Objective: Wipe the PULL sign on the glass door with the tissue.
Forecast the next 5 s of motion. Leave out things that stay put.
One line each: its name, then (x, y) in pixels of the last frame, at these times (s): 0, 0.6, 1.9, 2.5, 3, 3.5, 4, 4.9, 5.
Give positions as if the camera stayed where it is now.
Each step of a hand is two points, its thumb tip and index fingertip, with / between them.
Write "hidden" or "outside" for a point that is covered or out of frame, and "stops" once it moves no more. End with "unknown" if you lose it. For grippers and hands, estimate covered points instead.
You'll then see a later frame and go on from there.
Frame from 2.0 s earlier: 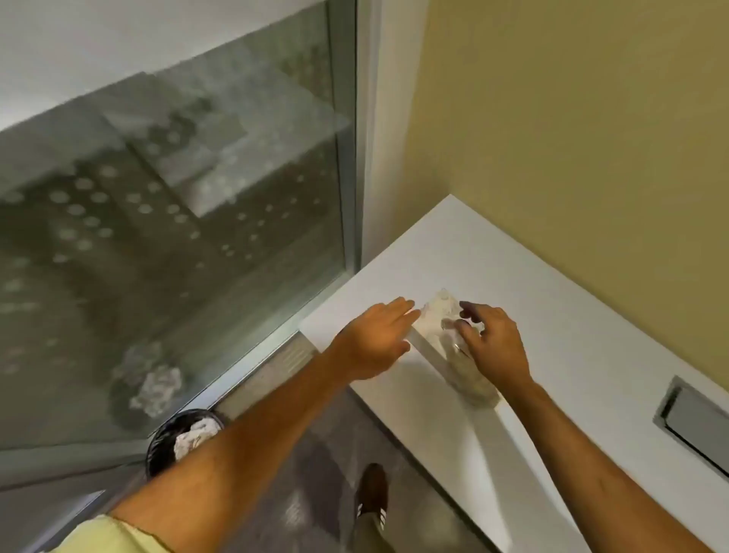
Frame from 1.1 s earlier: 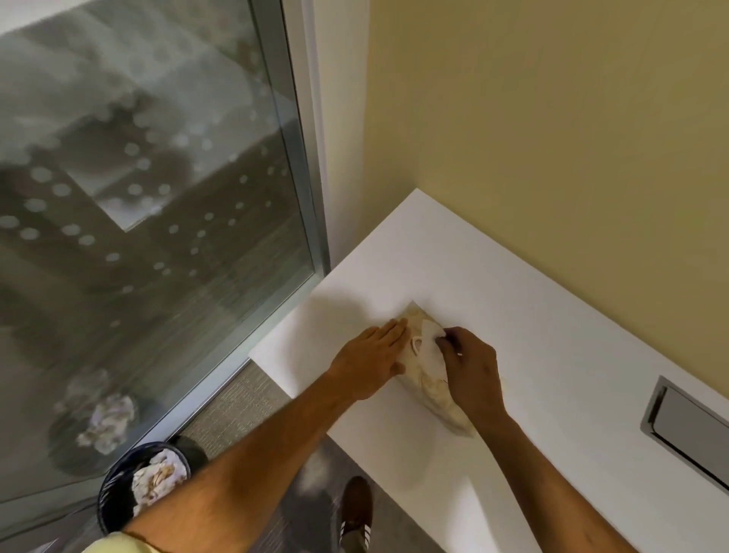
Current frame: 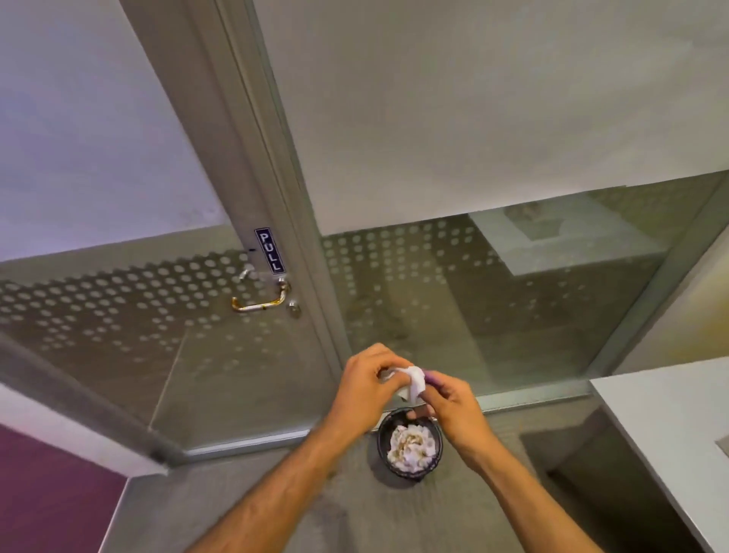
white paper tissue: (411, 382) (288, 305) (256, 247) (253, 273) (255, 280) (257, 268) (281, 280) (275, 286) (275, 286)
left hand: (407, 380)/(411, 372) (279, 299)/(279, 278) (221, 232)/(242, 207) stops
right hand: (415, 389)/(401, 379) (290, 308)/(290, 294) (250, 236)/(254, 240) (257, 272)/(257, 275) (259, 280)/(260, 283) (261, 266)/(263, 269) (284, 278)/(287, 284) (277, 285)/(280, 286) (280, 286)/(276, 285)

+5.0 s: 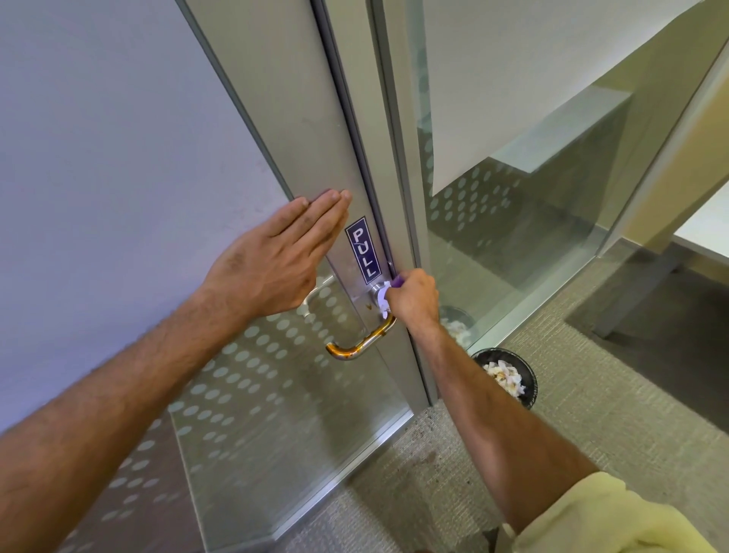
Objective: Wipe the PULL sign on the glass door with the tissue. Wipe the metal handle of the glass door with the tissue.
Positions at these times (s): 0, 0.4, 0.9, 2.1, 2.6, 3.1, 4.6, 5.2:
white paper tissue: (384, 298) (382, 298) (377, 296) (381, 313) (359, 332) (341, 345) (326, 349) (388, 336)
right hand: (389, 294)/(386, 295) (387, 297)/(385, 297) (378, 291)/(385, 289) (385, 316)/(396, 309) (364, 349)/(371, 342) (358, 363)/(358, 353) (357, 372)/(334, 364) (407, 310)/(391, 310)

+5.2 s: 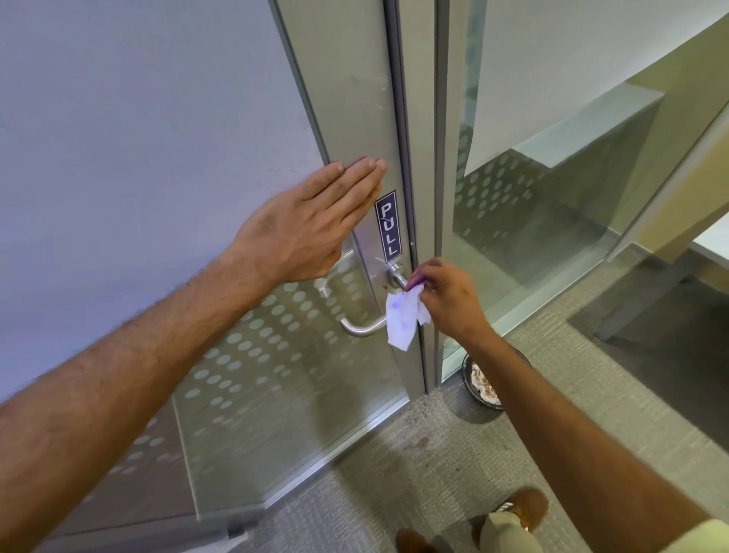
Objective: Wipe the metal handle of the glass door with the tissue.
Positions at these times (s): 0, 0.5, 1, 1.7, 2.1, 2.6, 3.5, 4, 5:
white paper tissue: (404, 316) (431, 306) (391, 312) (334, 332) (423, 306) (376, 292) (424, 291) (400, 295) (376, 353)
right hand: (426, 291)/(410, 290) (437, 285)/(430, 284) (406, 319)/(396, 305) (345, 319)/(341, 312) (430, 307)/(434, 298) (382, 290)/(386, 286) (431, 283)/(432, 278) (407, 284)/(408, 290) (371, 352)/(372, 341)

